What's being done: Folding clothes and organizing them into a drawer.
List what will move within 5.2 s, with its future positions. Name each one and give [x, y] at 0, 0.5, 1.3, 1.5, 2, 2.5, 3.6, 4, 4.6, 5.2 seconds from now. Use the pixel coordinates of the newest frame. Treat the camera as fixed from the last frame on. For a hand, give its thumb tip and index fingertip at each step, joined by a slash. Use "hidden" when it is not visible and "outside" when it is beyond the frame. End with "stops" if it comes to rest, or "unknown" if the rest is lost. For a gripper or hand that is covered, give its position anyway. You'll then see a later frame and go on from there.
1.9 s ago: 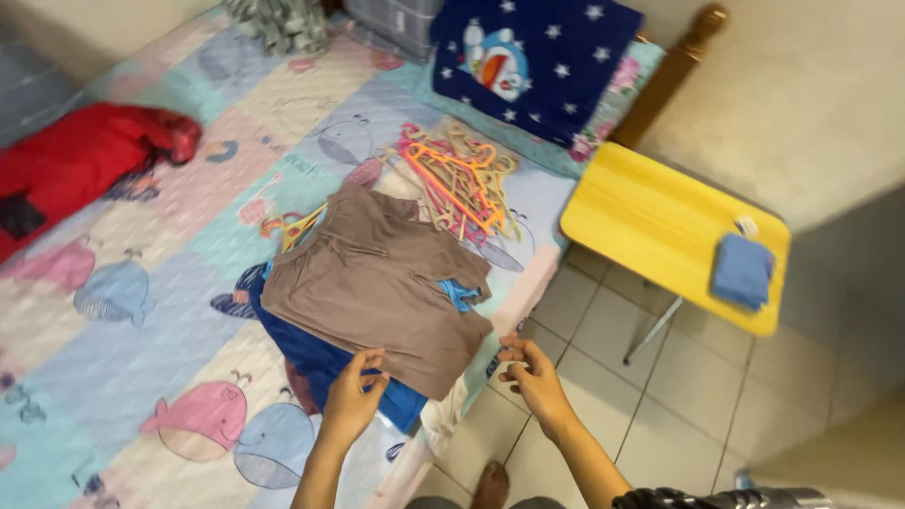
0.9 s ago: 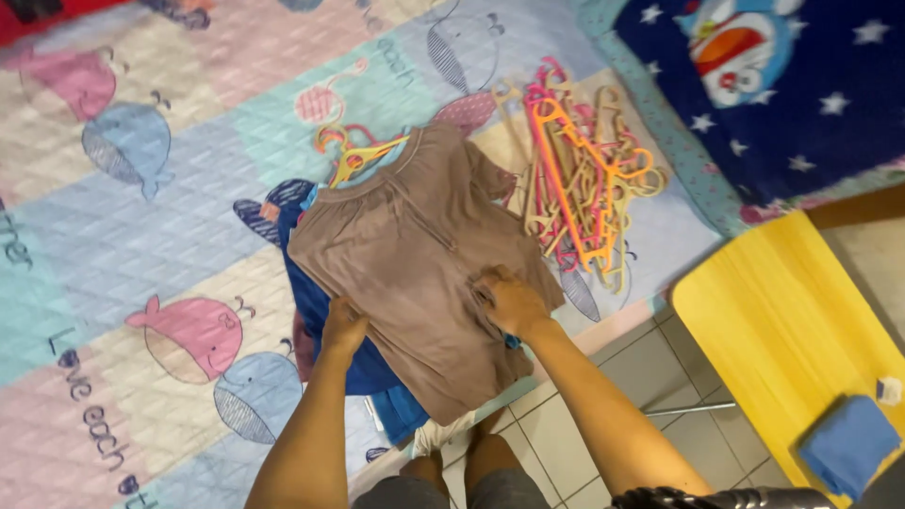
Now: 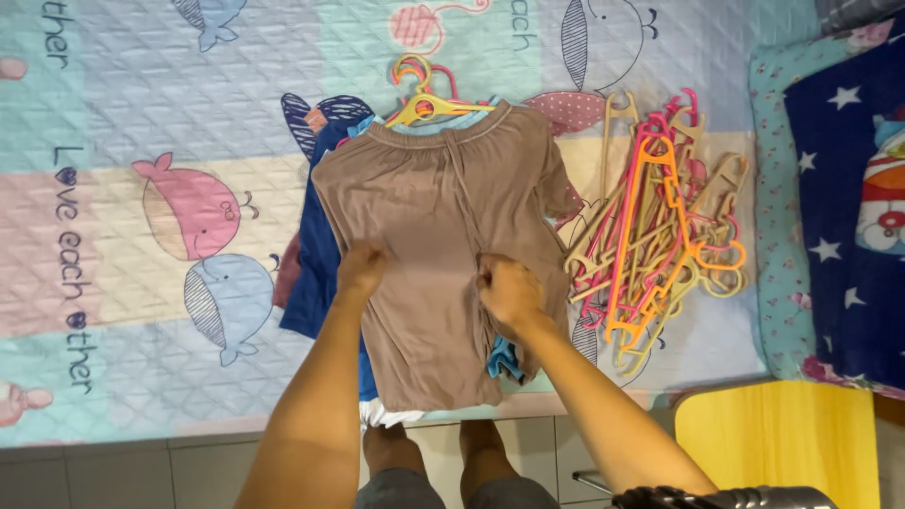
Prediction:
brown shorts: [436, 254] [452, 321] [455, 338] [451, 346] [428, 344] [481, 370] [538, 377] [489, 355] [472, 300] [472, 127]
pale yellow plastic hanger: [428, 110] [451, 216] [484, 252] [480, 290] [515, 314] [635, 224] [686, 243] stops
left hand: [386, 256]/[385, 254] [385, 277]/[337, 244] [340, 285]/[345, 292] [321, 284]/[322, 289] [237, 252]/[233, 250] [452, 361]/[430, 341] [486, 317]/[490, 304] [397, 284]/[420, 253] [354, 195]/[390, 175] [365, 183]/[396, 146]
right hand: [480, 282]/[494, 278] [469, 444]/[481, 434] [499, 276]/[516, 245] [473, 305]/[472, 298] [548, 332]/[521, 332] [679, 255]/[651, 246] [599, 301]/[592, 257] [554, 313]/[547, 287] [559, 212]/[581, 196] [622, 177]/[620, 169]

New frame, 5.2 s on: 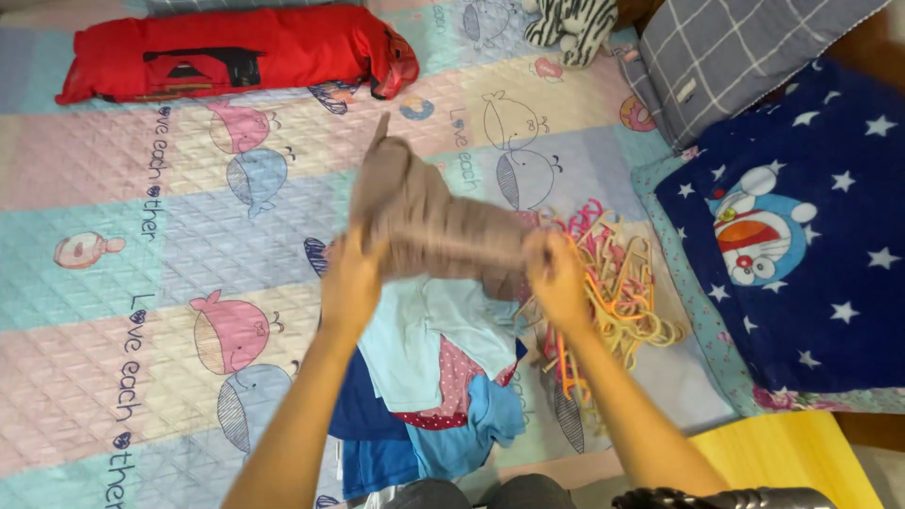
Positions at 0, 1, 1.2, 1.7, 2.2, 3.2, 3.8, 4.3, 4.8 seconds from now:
brown shorts: [431, 226] [463, 283] [476, 292] [496, 332] [465, 335] [484, 359] [499, 357] [468, 309] [470, 335]
left hand: [368, 266]/[387, 242] [454, 385]/[465, 359] [468, 357]/[487, 353] [496, 382]/[524, 312] [428, 331]/[426, 279] [471, 370]/[471, 339] [478, 368]/[472, 336] [374, 283]/[388, 277] [374, 318]/[356, 309]
right hand: [529, 248]/[528, 245] [449, 361]/[446, 343] [446, 356]/[442, 338] [462, 354]/[455, 335] [476, 347]/[464, 329] [515, 402]/[501, 392] [556, 334]/[542, 324] [584, 310]/[576, 300] [585, 318]/[585, 310]

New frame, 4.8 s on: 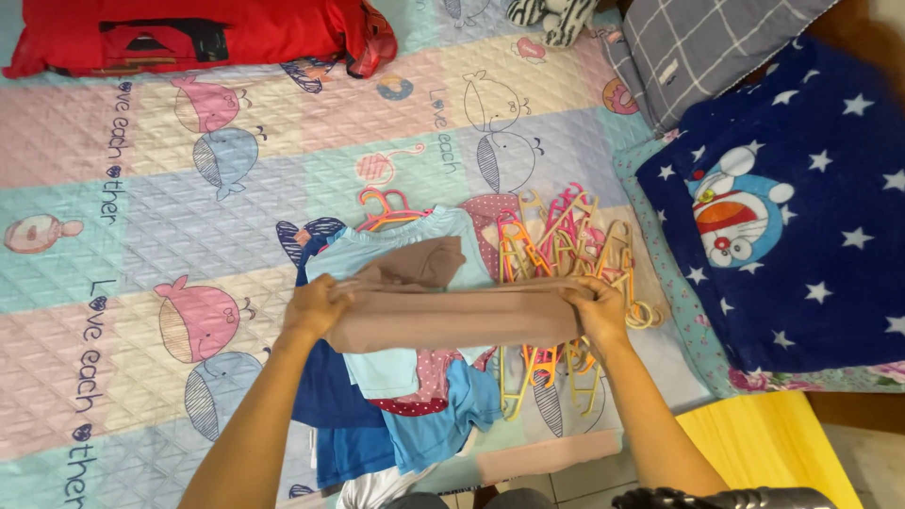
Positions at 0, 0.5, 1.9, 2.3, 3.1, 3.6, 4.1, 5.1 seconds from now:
brown shorts: [450, 311] [442, 307] [482, 326] [487, 340] [463, 357] [452, 342] [485, 347] [496, 346]
left hand: [354, 297]/[335, 287] [280, 273]/[311, 269] [460, 352]/[464, 329] [490, 353]/[496, 364] [395, 302]/[411, 310] [302, 339]/[309, 357] [416, 361]/[422, 357] [427, 361]/[436, 339]
right hand: [563, 291]/[563, 284] [630, 324]/[645, 318] [531, 287]/[473, 288] [509, 310]/[485, 310] [497, 343]/[485, 327] [606, 296]/[607, 277] [510, 321]/[513, 325] [544, 322]/[539, 296]

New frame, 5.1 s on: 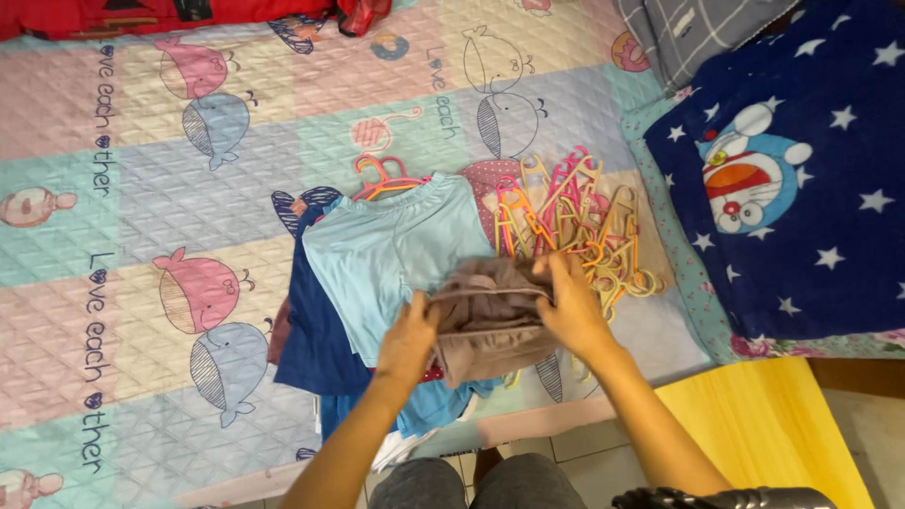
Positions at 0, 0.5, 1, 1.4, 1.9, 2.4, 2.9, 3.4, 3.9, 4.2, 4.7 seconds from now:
brown shorts: [492, 320] [482, 324] [484, 312] [454, 321] [460, 326] [453, 329] [469, 314] [508, 324] [568, 329] [620, 316] [591, 275]
left hand: [422, 334]/[431, 312] [407, 320]/[399, 312] [409, 293]/[409, 290] [373, 263]/[364, 258] [377, 289]/[359, 278] [376, 267]/[372, 256] [497, 329]/[473, 291] [442, 294]/[439, 276] [502, 335]/[483, 310] [523, 306]/[527, 312] [480, 273]/[479, 238]
right hand: [542, 296]/[537, 268] [556, 311]/[541, 323] [570, 268]/[550, 276] [523, 265]/[528, 275] [524, 273]/[527, 267] [529, 307]/[481, 289] [508, 281]/[514, 254] [585, 328]/[576, 312] [684, 314]/[661, 292] [751, 303]/[736, 283] [735, 287]/[722, 250]

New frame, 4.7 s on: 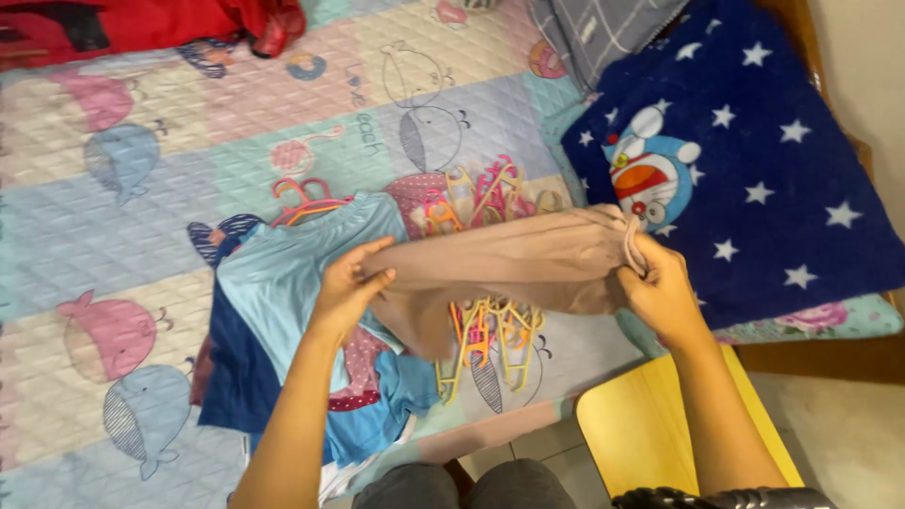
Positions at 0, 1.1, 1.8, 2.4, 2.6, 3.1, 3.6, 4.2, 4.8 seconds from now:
brown shorts: [498, 269] [328, 299] [314, 366] [358, 338] [375, 336] [405, 308] [402, 308] [385, 283] [365, 278]
left hand: [395, 275]/[393, 242] [211, 348]/[203, 317] [127, 404]/[137, 389] [260, 299]/[256, 284] [270, 308]/[271, 295] [289, 338]/[289, 332] [304, 347]/[288, 347] [277, 327]/[275, 335] [266, 314]/[266, 312]
right hand: [625, 269]/[610, 235] [444, 248]/[425, 221] [433, 317]/[401, 288] [465, 309]/[452, 270] [491, 296]/[482, 263] [531, 271]/[523, 247] [447, 254]/[445, 236] [325, 318]/[312, 298] [281, 312]/[265, 284]

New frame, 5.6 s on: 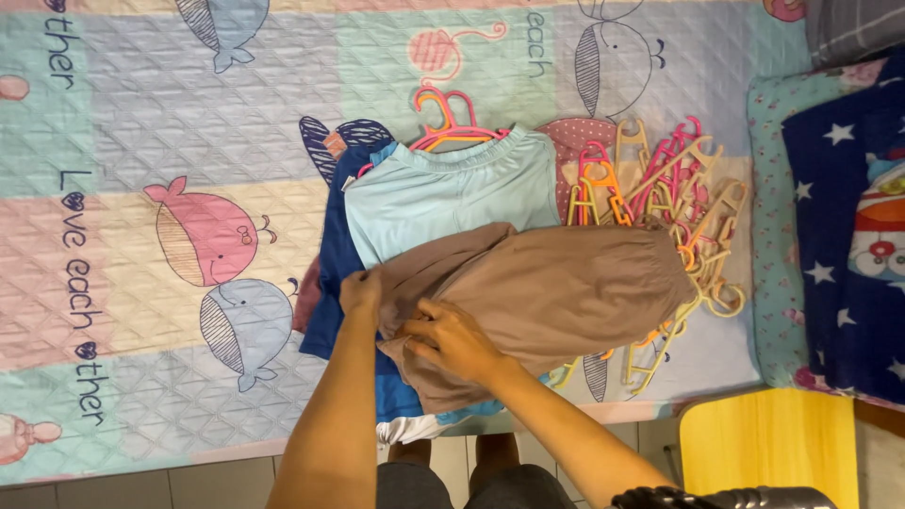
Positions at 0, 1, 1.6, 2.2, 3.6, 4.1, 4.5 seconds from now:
brown shorts: [520, 301] [518, 294] [523, 299] [526, 308] [586, 308] [581, 323] [514, 339]
left hand: [380, 270]/[374, 273] [348, 269]/[359, 257] [342, 279]/[335, 273] [416, 373]/[405, 369] [520, 336]/[536, 270] [534, 324]/[525, 276] [458, 342]/[451, 303]
right hand: [410, 347]/[406, 336] [371, 272]/[376, 267] [447, 261]/[437, 236] [668, 270]/[686, 242] [679, 279]/[681, 266] [713, 287]/[705, 269] [625, 316]/[638, 303]

